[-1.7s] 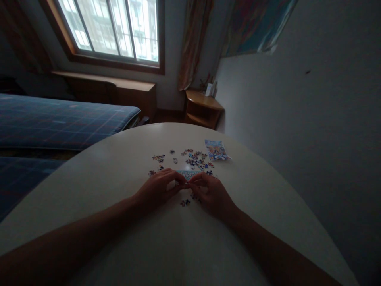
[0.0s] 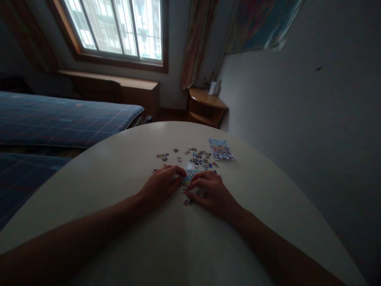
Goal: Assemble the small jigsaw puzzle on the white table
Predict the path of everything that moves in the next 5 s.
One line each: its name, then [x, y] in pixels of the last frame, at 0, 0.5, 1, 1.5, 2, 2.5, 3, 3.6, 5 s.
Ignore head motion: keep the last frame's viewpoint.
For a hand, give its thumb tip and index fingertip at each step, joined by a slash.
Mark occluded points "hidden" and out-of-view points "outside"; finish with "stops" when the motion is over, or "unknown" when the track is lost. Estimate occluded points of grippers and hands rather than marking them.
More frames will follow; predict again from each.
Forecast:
left hand: [179, 178]/[184, 176] [179, 180]/[184, 176] [180, 181]/[183, 177] [179, 180]/[184, 177] [180, 180]/[186, 177] [175, 176]/[183, 173] [168, 167]/[173, 160] [176, 174]/[182, 163] [181, 180]/[186, 169]
right hand: [188, 195]/[188, 190] [188, 195]/[189, 192] [189, 193]/[190, 191] [190, 194]/[190, 191] [189, 196]/[187, 193] [188, 196]/[185, 195] [186, 201]/[183, 199] [212, 170]/[207, 162] [215, 164]/[212, 158]

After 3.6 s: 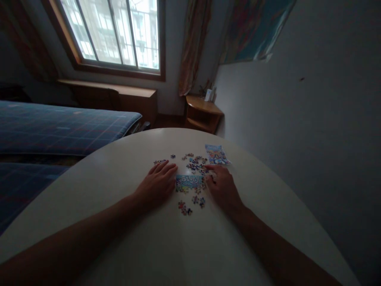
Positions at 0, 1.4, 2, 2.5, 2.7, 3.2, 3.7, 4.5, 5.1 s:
yellowish jigsaw piece: hidden [204, 161] [202, 161] [201, 162] [202, 160] [197, 190] stops
left hand: [174, 180]/[179, 169] [178, 186]/[183, 175] [179, 185]/[183, 175] [178, 185]/[182, 174] [178, 185]/[182, 174] [182, 196]/[193, 191] stops
right hand: [208, 176]/[204, 167] [212, 170]/[209, 164] [203, 160]/[204, 160] [202, 162]/[206, 161] [203, 161]/[205, 159] [198, 191]/[198, 192] [198, 195]/[198, 192] [204, 195]/[199, 193] [205, 196]/[201, 195]

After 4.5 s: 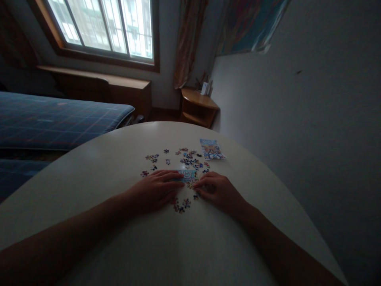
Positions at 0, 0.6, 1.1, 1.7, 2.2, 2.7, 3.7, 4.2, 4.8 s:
orange patterned jigsaw piece: hidden hidden hidden hidden [194, 195] [193, 193] [196, 183] stops

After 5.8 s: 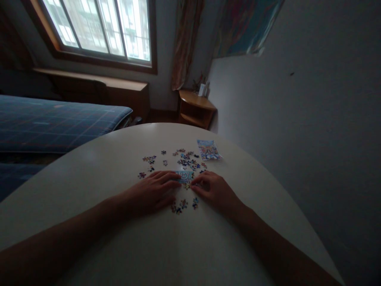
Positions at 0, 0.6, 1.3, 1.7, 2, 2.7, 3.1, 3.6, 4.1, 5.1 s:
orange patterned jigsaw piece: [191, 186] [192, 186] [202, 176] [212, 170] [212, 169] hidden hidden hidden [214, 170] [214, 170]
dark patterned jigsaw piece: hidden hidden hidden hidden hidden [187, 154] [186, 154] [193, 162] [200, 189] [196, 189]
right hand: [192, 186]/[191, 186] [194, 189]/[197, 187] [206, 177]/[201, 177] [214, 169]/[212, 169] [214, 168]/[210, 166] [200, 164]/[197, 162] [187, 154]/[190, 152] [192, 162]/[191, 162] [200, 184]/[198, 187] [199, 184]/[195, 181]

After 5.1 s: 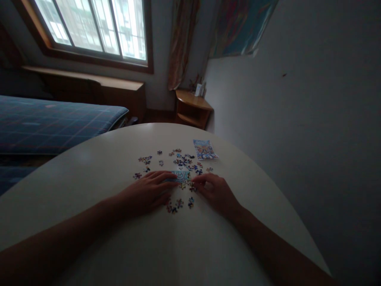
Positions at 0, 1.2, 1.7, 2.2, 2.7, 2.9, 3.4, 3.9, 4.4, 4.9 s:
right hand: [195, 184]/[192, 181] [188, 190]/[186, 183] [189, 192]/[187, 184] [188, 193]/[191, 184] [194, 193]/[191, 185] [194, 192]/[192, 187] [189, 191]/[188, 188] stops

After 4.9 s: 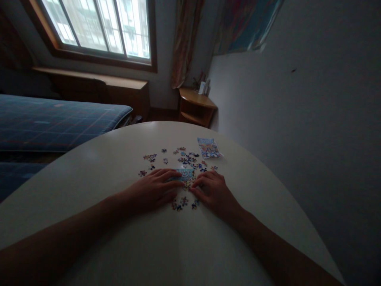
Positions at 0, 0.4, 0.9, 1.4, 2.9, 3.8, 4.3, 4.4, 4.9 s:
blue patterned jigsaw piece: hidden hidden hidden hidden [192, 176] [185, 180] stops
left hand: [175, 194]/[185, 186] [174, 191]/[181, 185] [170, 187]/[182, 182] stops
right hand: [191, 189]/[192, 188] [190, 192]/[189, 187] [189, 194]/[188, 189] [188, 192]/[187, 188] [192, 177]/[192, 174] [188, 184]/[185, 179] [188, 184]/[185, 178] [188, 184]/[185, 178] [193, 187]/[192, 174]

